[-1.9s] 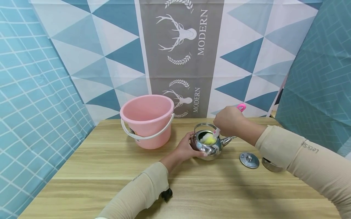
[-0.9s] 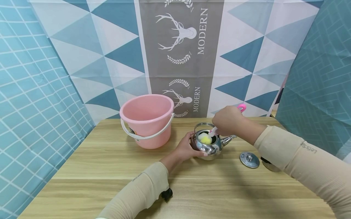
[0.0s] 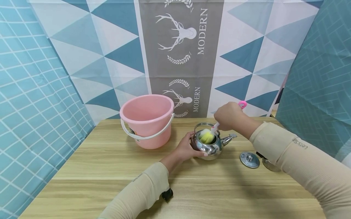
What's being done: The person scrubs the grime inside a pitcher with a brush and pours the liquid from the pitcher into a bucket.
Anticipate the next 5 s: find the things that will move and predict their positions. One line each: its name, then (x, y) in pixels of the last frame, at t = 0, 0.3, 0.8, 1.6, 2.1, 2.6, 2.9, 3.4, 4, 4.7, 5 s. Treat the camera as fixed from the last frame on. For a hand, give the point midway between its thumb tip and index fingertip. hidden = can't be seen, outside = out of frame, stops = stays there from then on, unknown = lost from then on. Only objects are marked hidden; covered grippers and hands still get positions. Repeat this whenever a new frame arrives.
pink-handled sponge brush: (216, 127) (219, 128) (221, 130) (218, 130) (218, 129) (220, 130) (222, 132) (219, 133) stops
right hand: (221, 127) (224, 129) (227, 132) (221, 134) (222, 131) (225, 133) (227, 135) (224, 136) (221, 133) stops

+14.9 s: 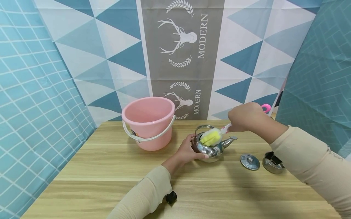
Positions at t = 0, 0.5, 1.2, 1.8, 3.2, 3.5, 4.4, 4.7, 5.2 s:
pink-handled sponge brush: (227, 128) (231, 127) (238, 125) (240, 129) (238, 139) (239, 139) (244, 141) (245, 143) (243, 147)
right hand: (234, 132) (236, 130) (243, 131) (244, 135) (243, 146) (243, 145) (251, 148) (250, 150) (248, 156)

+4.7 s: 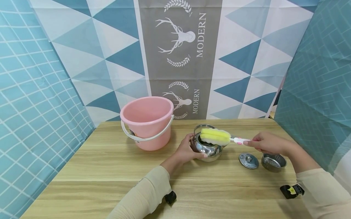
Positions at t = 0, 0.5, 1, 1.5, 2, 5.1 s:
pink-handled sponge brush: (243, 142) (241, 146) (243, 145) (250, 141) (268, 137) (279, 149)
right hand: (249, 149) (247, 155) (251, 155) (257, 152) (271, 148) unknown

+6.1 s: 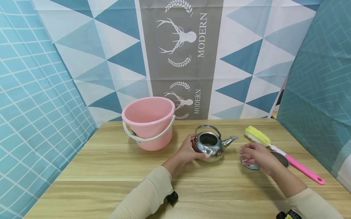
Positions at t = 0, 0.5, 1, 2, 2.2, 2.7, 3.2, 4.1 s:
stainless steel teapot pitcher: (209, 147) (209, 147) (209, 147) (208, 147) (208, 146) (207, 142) (205, 136) (187, 114)
left hand: (200, 145) (199, 144) (195, 138) (197, 141) (196, 140) (194, 135) (192, 128) (171, 105)
right hand: (238, 150) (228, 146) (224, 141) (219, 144) (220, 143) (220, 138) (219, 130) (201, 105)

